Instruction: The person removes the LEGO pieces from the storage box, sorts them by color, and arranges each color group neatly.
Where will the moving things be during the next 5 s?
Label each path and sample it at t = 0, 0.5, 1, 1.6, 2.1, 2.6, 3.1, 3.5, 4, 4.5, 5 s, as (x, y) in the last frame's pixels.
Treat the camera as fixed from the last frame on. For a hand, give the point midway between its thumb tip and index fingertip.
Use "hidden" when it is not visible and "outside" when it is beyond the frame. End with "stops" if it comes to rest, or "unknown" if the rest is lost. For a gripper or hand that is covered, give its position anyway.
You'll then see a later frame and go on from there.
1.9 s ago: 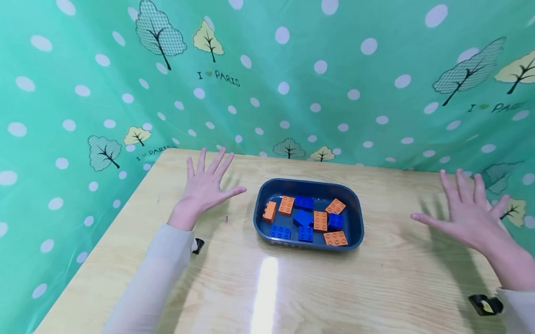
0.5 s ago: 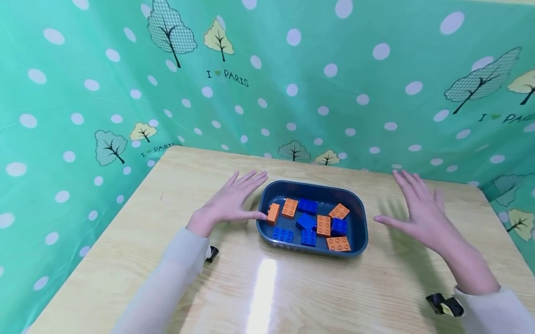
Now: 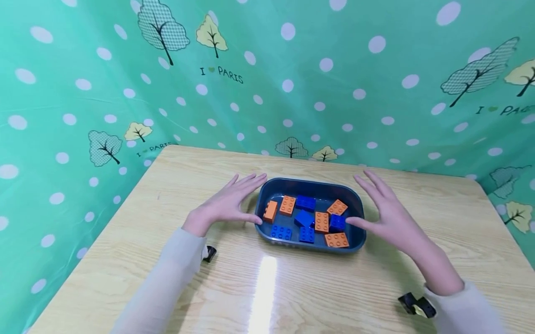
blue LEGO brick: (307, 235) (307, 235) (307, 235) (299, 232) (308, 221) (337, 202) (365, 194) (376, 192) (378, 197) (375, 203) (374, 200)
right hand: (349, 197) (319, 213) (310, 234) (299, 234) (311, 222) (341, 202) (370, 193) (383, 192) (385, 197) (382, 201) (383, 196)

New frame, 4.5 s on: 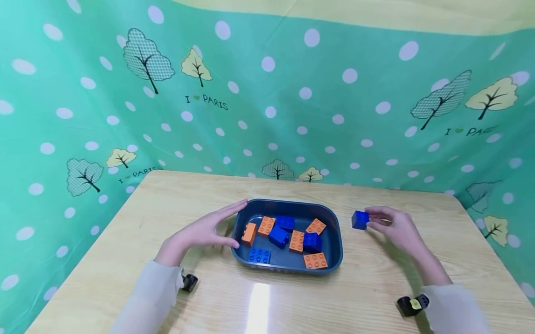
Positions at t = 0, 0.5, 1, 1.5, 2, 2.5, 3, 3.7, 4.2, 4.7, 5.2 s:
blue LEGO brick: (260, 256) (260, 256) (260, 256) (260, 256) (260, 252) (264, 252) (266, 252) (264, 253) (266, 248) (289, 223) (366, 191)
right hand: (367, 218) (367, 213) (313, 216) (259, 246) (260, 251) (261, 253) (266, 251) (265, 251) (263, 248) (292, 221) (370, 190)

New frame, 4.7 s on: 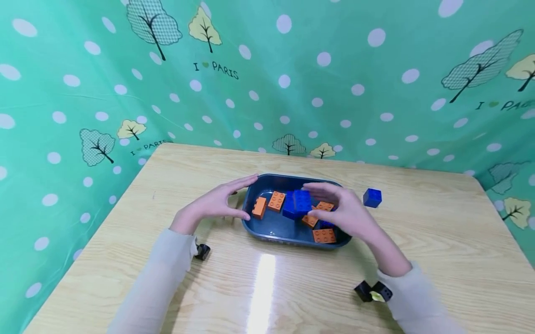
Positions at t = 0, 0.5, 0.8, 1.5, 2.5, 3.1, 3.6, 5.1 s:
blue LEGO brick: (302, 201) (384, 170) (399, 183) (391, 198) (385, 199) stops
right hand: (303, 200) (388, 170) (403, 182) (394, 198) (385, 198) (390, 193) (391, 193) (305, 203)

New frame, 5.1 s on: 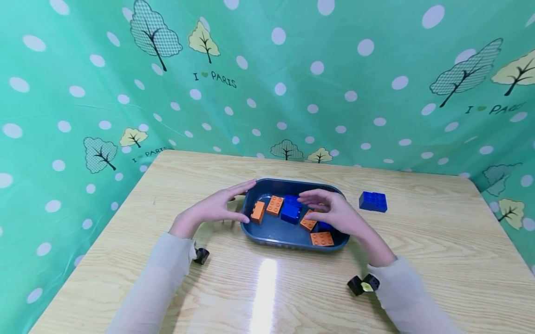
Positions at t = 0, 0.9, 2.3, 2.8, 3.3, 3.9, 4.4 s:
blue LEGO brick: (291, 212) (275, 216) (271, 212) (272, 202) (318, 170) (399, 181) (397, 199)
right hand: (301, 206) (277, 219) (268, 212) (272, 200) (322, 168) (406, 179) (403, 196)

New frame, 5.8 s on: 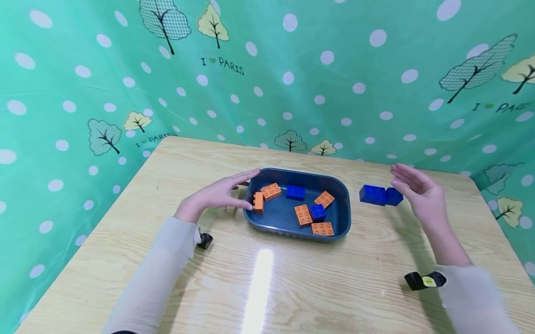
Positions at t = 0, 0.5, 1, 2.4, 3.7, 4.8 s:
blue LEGO brick: (295, 193) (295, 193) (295, 193) (282, 207) (284, 193) (376, 166)
right hand: (394, 173) (354, 172) (320, 177) (285, 201) (283, 193) (381, 167)

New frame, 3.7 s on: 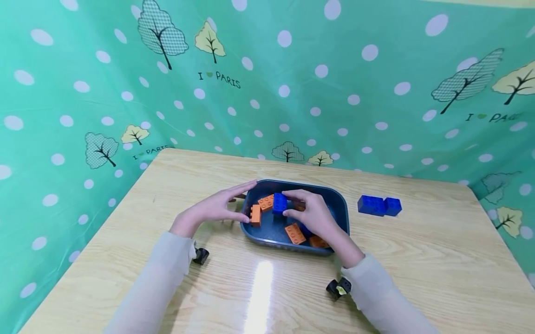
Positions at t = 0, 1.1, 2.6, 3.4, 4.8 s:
blue LEGO brick: (281, 203) (371, 175) (410, 207) (404, 212) (405, 212)
right hand: (280, 203) (376, 176) (414, 207) (407, 210) (306, 226)

